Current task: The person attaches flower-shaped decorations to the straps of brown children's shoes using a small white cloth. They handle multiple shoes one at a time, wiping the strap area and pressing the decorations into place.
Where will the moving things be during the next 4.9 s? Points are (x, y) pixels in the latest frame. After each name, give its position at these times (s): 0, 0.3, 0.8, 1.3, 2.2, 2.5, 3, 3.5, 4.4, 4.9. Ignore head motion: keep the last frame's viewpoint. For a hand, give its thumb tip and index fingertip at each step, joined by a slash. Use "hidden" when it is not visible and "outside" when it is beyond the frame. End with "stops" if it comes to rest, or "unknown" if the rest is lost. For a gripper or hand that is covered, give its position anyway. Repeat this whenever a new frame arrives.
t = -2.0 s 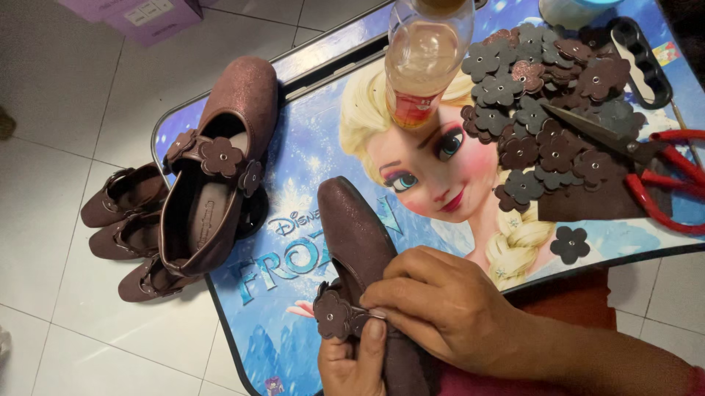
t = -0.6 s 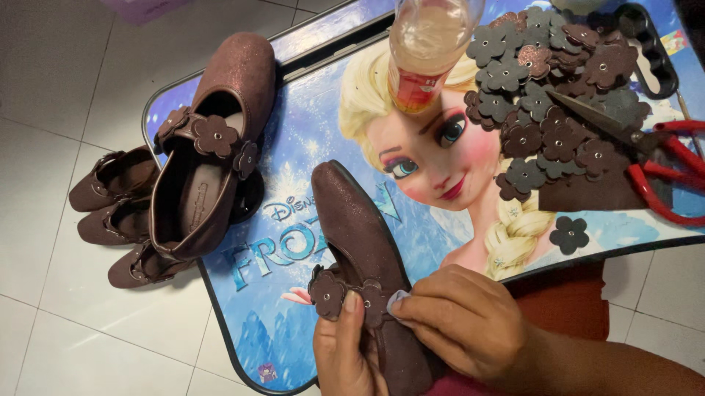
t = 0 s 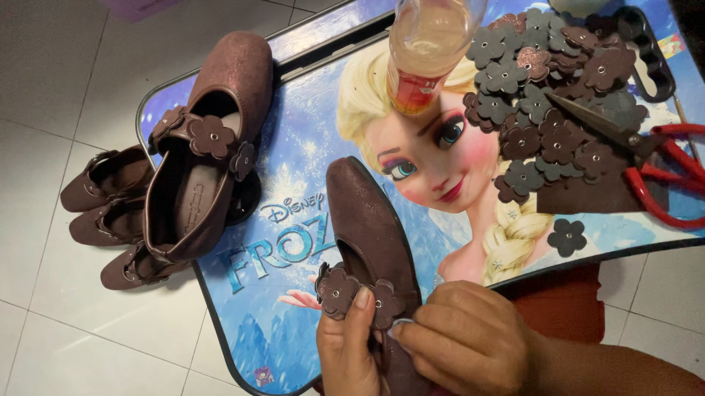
brown shoe with flower strap: (374, 277) (377, 276) (376, 275) (377, 274) (399, 267) (405, 264) (410, 263) (351, 236) (369, 261) (370, 287)
small white cloth: (401, 326) (391, 325) (410, 296) (428, 308) (423, 328) (432, 318) (458, 309) (444, 256) (452, 303) (417, 282)
left hand: (362, 298)/(365, 280) (367, 300)/(372, 285) (368, 297)/(375, 290) (366, 291)/(372, 284) (394, 307)/(395, 274) (403, 297)/(406, 273) (412, 311)/(412, 279) (453, 361)/(439, 300) (369, 288)/(338, 238) (392, 324)/(362, 277)
right hand: (408, 344)/(401, 325) (419, 361)/(395, 329) (423, 312)/(421, 295) (419, 305)/(419, 295) (433, 340)/(428, 330) (435, 324)/(438, 316) (471, 308)/(470, 293) (455, 262)/(449, 251) (452, 315)/(469, 303) (427, 297)/(428, 276)

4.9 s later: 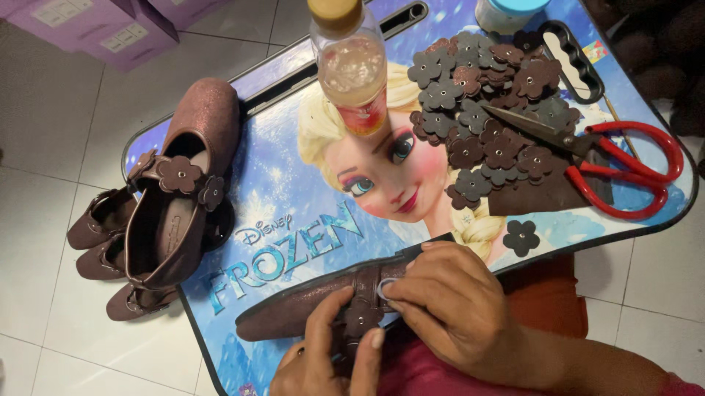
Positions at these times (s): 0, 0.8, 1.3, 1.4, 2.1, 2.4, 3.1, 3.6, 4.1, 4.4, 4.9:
brown shoe with flower strap: (350, 299) (347, 298) (348, 294) (348, 294) (349, 293) (350, 293) (352, 292) (362, 285) (363, 278) stops
small white cloth: (387, 290) (384, 298) (375, 317) (376, 315) (390, 309) (386, 317) (389, 308) (379, 332) (401, 303) (400, 288) (400, 290)
left hand: (374, 333)/(343, 290) (355, 317)/(337, 292) (356, 310)/(340, 293) (355, 312)/(339, 295) (353, 309)/(342, 299) (355, 308)/(345, 296) (351, 307)/(344, 291) (379, 345)/(351, 280) (386, 330)/(352, 268) (380, 325)/(351, 268) (387, 281)/(358, 271)
right hand: (398, 303)/(394, 283) (392, 312)/(392, 294) (388, 333)/(378, 319) (389, 330)/(381, 316) (395, 321)/(393, 303) (397, 341)/(389, 321) (395, 318)/(395, 304) (398, 356)/(381, 344) (413, 311)/(409, 296) (407, 302)/(401, 287) (411, 295)/(405, 287)

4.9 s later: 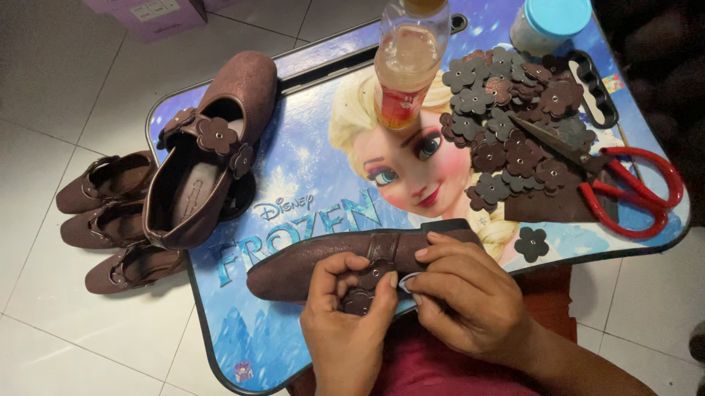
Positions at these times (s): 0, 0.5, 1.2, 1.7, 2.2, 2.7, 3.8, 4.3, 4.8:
brown shoe with flower strap: (366, 270) (362, 268) (371, 280) (376, 285) (380, 286) (383, 289) (376, 289) (373, 286) (363, 281)
small white cloth: (408, 284) (420, 259) (395, 283) (411, 279) (413, 286) (396, 289) (407, 299) (405, 292) (477, 286)
left hand: (390, 278)/(363, 265) (341, 278)/(305, 230) (363, 289)/(327, 238) (379, 300)/(344, 249) (398, 315)/(353, 254) (402, 322)/(364, 266) (383, 306)/(341, 264) (377, 297)/(341, 255) (376, 296)/(318, 217)
right hand: (417, 291)/(415, 280) (427, 265)/(426, 247) (405, 297)/(397, 280) (419, 297)/(413, 277) (426, 295)/(417, 272) (416, 293)/(406, 277) (416, 318)/(409, 298) (418, 317)/(409, 295) (491, 273)/(488, 258)

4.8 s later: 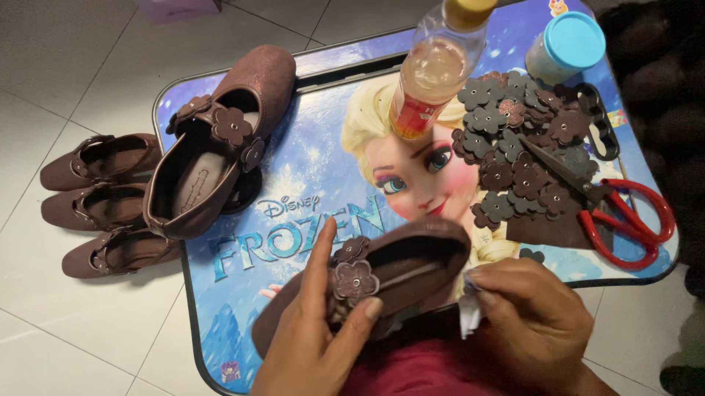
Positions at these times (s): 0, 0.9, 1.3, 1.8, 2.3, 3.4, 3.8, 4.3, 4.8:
brown shoe with flower strap: (361, 288) (372, 260) (346, 261) (343, 255) (329, 255) (326, 262) stops
small white cloth: (470, 303) (491, 30) (471, 55) (487, 48) (568, 48) (431, 103) (392, 209) (361, 294) (361, 296)
clear plastic bottle with gold cap and red label: (434, 72) (434, 72) (430, 74) (427, 76) (498, 64) (394, 99) stops
left hand: (372, 304)/(322, 219) (345, 284)/(370, 244) (295, 280)/(293, 253) (347, 291)/(324, 273) (319, 272)/(309, 280) (335, 278)/(320, 270) (315, 274)/(323, 263) (322, 279)/(320, 255) (325, 283)/(319, 255)
right hand: (485, 290)/(484, 276) (503, 29)/(493, 2) (493, 8)/outside (427, 67)/(472, 16) outside (453, 83)/(456, 71) (432, 305)/(424, 296) (367, 283)/(361, 268) (369, 292)/(365, 272)

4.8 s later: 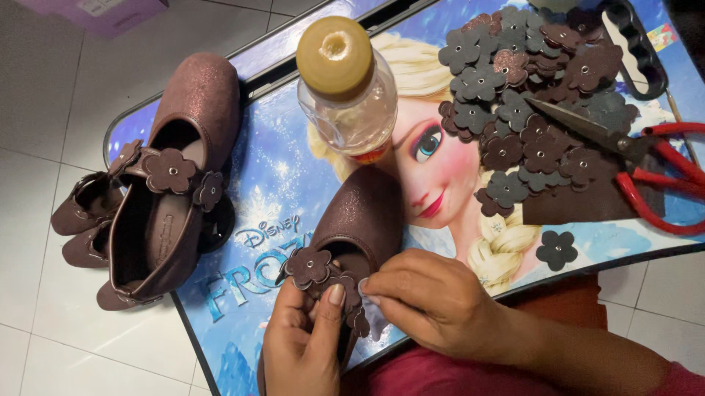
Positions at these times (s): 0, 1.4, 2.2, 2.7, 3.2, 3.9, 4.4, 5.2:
brown shoe with flower strap: (336, 273) (337, 272) (339, 271) (345, 267) (348, 266) (350, 268) (350, 268) (321, 308)
small white cloth: (371, 308) (407, 258) (387, 272) (421, 287) (404, 295) (378, 307) (418, 287) (455, 336)
left hand: (337, 291)/(326, 260) (356, 296)/(349, 269) (360, 298)/(355, 277) (342, 279)/(347, 256) (348, 277)/(347, 247) (349, 277)/(349, 245) (354, 277)/(349, 246) (337, 341)/(319, 305)
right hand: (380, 300)/(371, 282) (385, 266)/(378, 258) (358, 283)/(354, 273) (392, 298)/(385, 283) (386, 322)/(378, 306) (385, 326)/(378, 309) (391, 299)/(403, 277) (427, 349)/(430, 322)

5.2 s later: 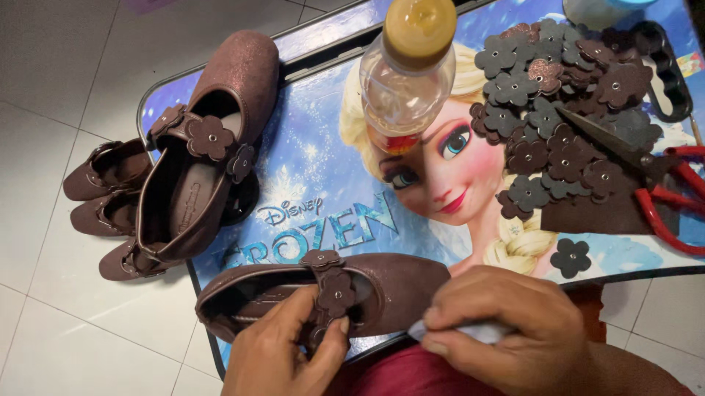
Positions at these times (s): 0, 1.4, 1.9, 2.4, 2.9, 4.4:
brown shoe with flower strap: (325, 297) (329, 306) (333, 303) (335, 302) (333, 304) (342, 295)
small white cloth: (463, 331) (355, 303) (370, 293) (385, 283) (359, 293) (377, 309)
left hand: (337, 330)/(323, 293) (356, 320)/(347, 309) (355, 323)/(350, 304) (359, 316)/(356, 311) (350, 311)/(350, 306) (367, 320)/(345, 283)
right hand: (433, 341)/(440, 315) (381, 317)/(361, 307) (360, 341)/(322, 321) (394, 288)/(373, 270) (387, 311)/(368, 294) (400, 327)/(382, 310)

